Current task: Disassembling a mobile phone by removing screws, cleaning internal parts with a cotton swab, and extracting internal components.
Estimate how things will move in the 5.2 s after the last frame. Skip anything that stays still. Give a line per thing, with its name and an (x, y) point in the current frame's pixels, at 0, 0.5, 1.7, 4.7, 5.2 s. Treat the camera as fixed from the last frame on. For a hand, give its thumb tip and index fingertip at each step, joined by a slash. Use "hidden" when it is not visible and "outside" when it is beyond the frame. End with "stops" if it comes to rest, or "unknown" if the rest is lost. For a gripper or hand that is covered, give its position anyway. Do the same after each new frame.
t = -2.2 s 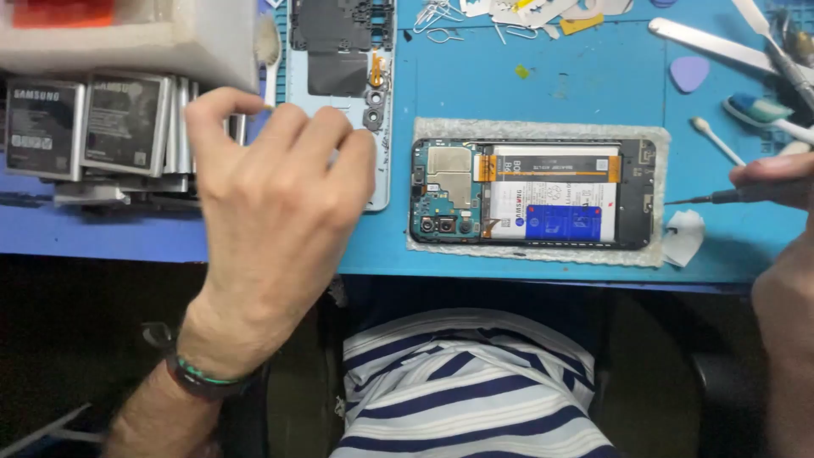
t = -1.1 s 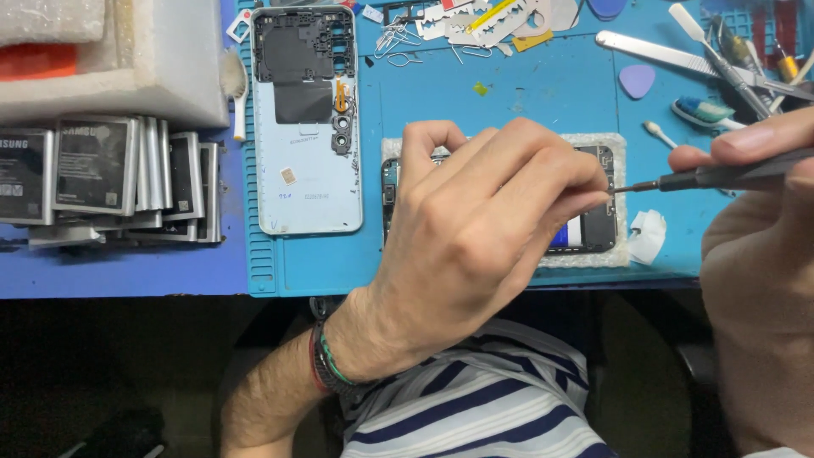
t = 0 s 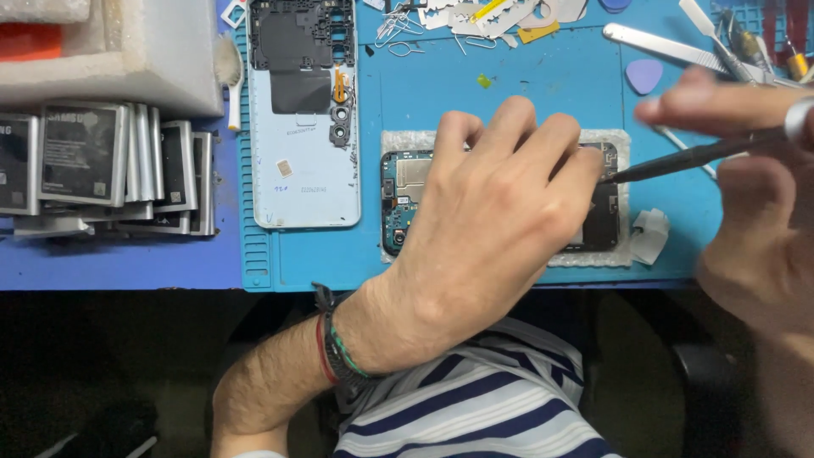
dark precision screwdriver: (715, 151) (705, 149) (726, 184) (723, 181) (721, 178)
left hand: (535, 161)/(555, 188) (556, 316)/(593, 200) (556, 306)/(600, 203) (557, 141)/(557, 205) (555, 141)/(560, 201)
right hand: (731, 148)/(683, 112) (692, 138)/(658, 153) (778, 167)/(728, 172) (760, 140)/(730, 153) unknown

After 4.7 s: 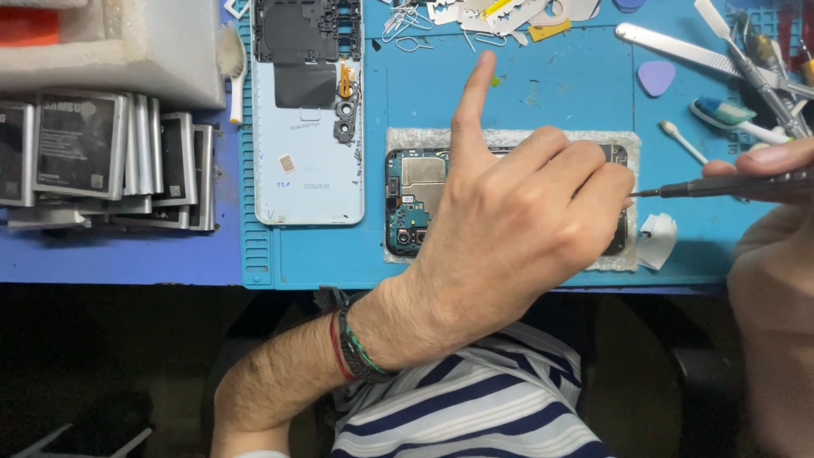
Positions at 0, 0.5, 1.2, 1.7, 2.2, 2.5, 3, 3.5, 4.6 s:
dark precision screwdriver: (744, 186) (745, 184) (747, 179) (733, 170) (716, 176) (722, 171) (711, 150) (716, 160) (709, 176)
left hand: (581, 142)/(579, 207) (580, 141)/(582, 203) (604, 143)/(592, 188) (590, 309)/(601, 208) (580, 272)/(591, 199) (567, 230)/(590, 199) (566, 228)/(589, 198) (566, 223)/(587, 198) (570, 233)/(590, 203)

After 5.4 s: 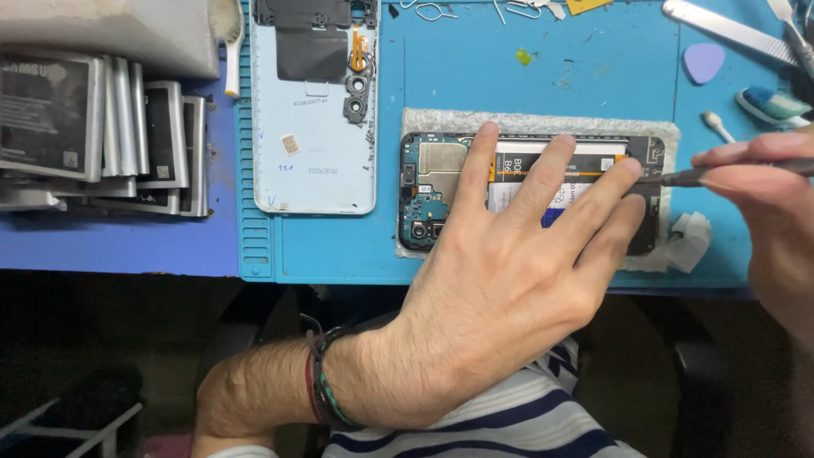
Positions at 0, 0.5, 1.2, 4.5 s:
dark precision screwdriver: (750, 169) (743, 165) (733, 159) hidden
left hand: (599, 235)/(625, 199) (597, 233)/(627, 198) (596, 237)/(628, 197) (312, 139)/(327, 190)

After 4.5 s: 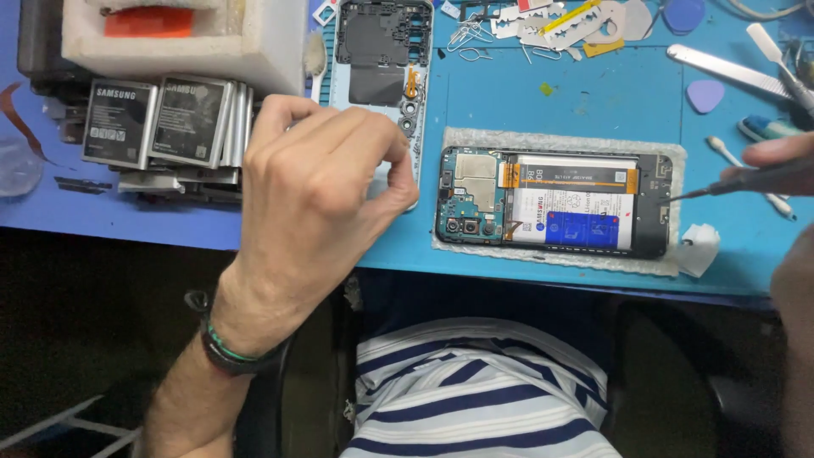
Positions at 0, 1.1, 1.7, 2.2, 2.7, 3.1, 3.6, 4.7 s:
dark precision screwdriver: hidden outside outside (797, 182) (792, 155) (768, 140) (752, 142) (769, 137)
left hand: (379, 137)/(387, 173) (683, 189)/(677, 116) (693, 193)/(689, 116) (678, 170)/(720, 104) (656, 171)/(744, 88) (624, 164)/(737, 60) (638, 272)/(640, 117) (597, 238)/(655, 187)

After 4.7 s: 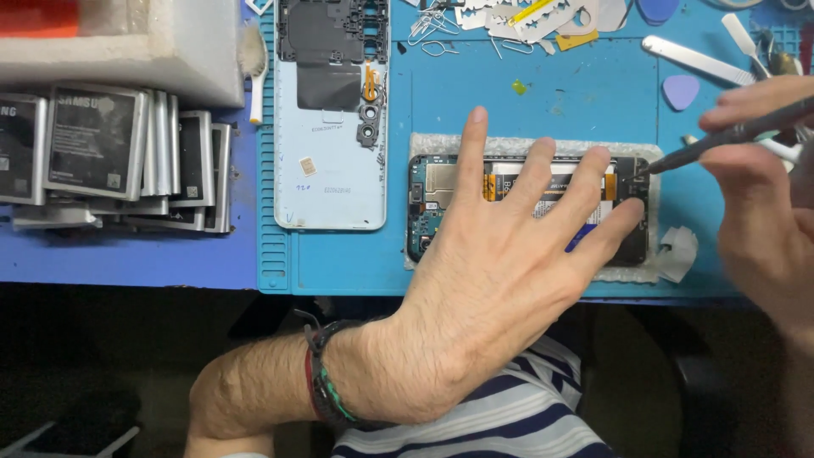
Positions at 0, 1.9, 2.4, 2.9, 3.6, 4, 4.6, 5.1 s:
dark precision screwdriver: (738, 134) hidden hidden hidden (794, 162) (775, 168) (784, 146) (779, 133)
left hand: (572, 250)/(631, 197) (315, 138)/(351, 154) (322, 148)/(349, 195) (335, 135)/(335, 164) (643, 148)/(657, 174) (688, 161)/(668, 175) (595, 149)/(629, 185) (651, 239)/(641, 163)

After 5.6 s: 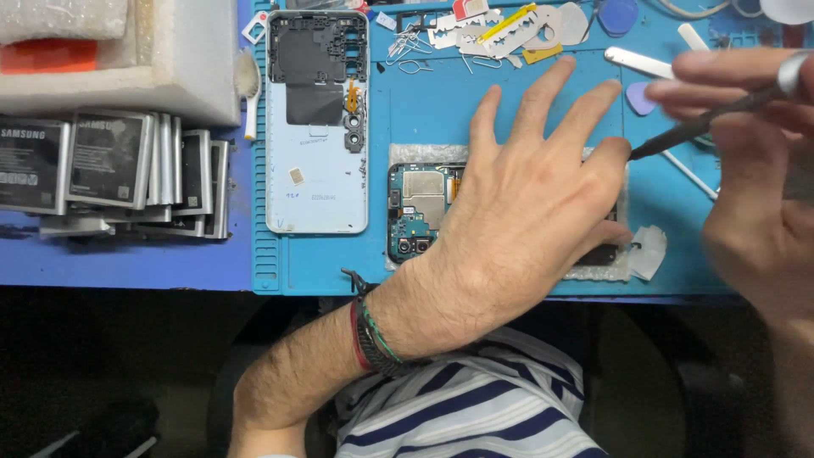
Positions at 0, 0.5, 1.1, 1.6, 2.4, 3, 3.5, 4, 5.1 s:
dark precision screwdriver: (712, 120) (723, 131) (715, 131) (716, 122) (702, 130) (699, 135) (698, 139) (696, 141) (723, 207)
left hand: (618, 237)/(596, 167) (604, 266)/(608, 168) (572, 276)/(602, 177) (575, 263)/(602, 178) (561, 213)/(594, 173) (568, 210)/(581, 189) (345, 176)/(324, 179) (284, 164)/(313, 217) (605, 197)/(590, 206)
right hand: (733, 103)/(706, 69) (687, 116)/(728, 111) (667, 154)/outside (681, 135)/(803, 60) (658, 134)/(684, 93) (690, 121)/(658, 143) unknown

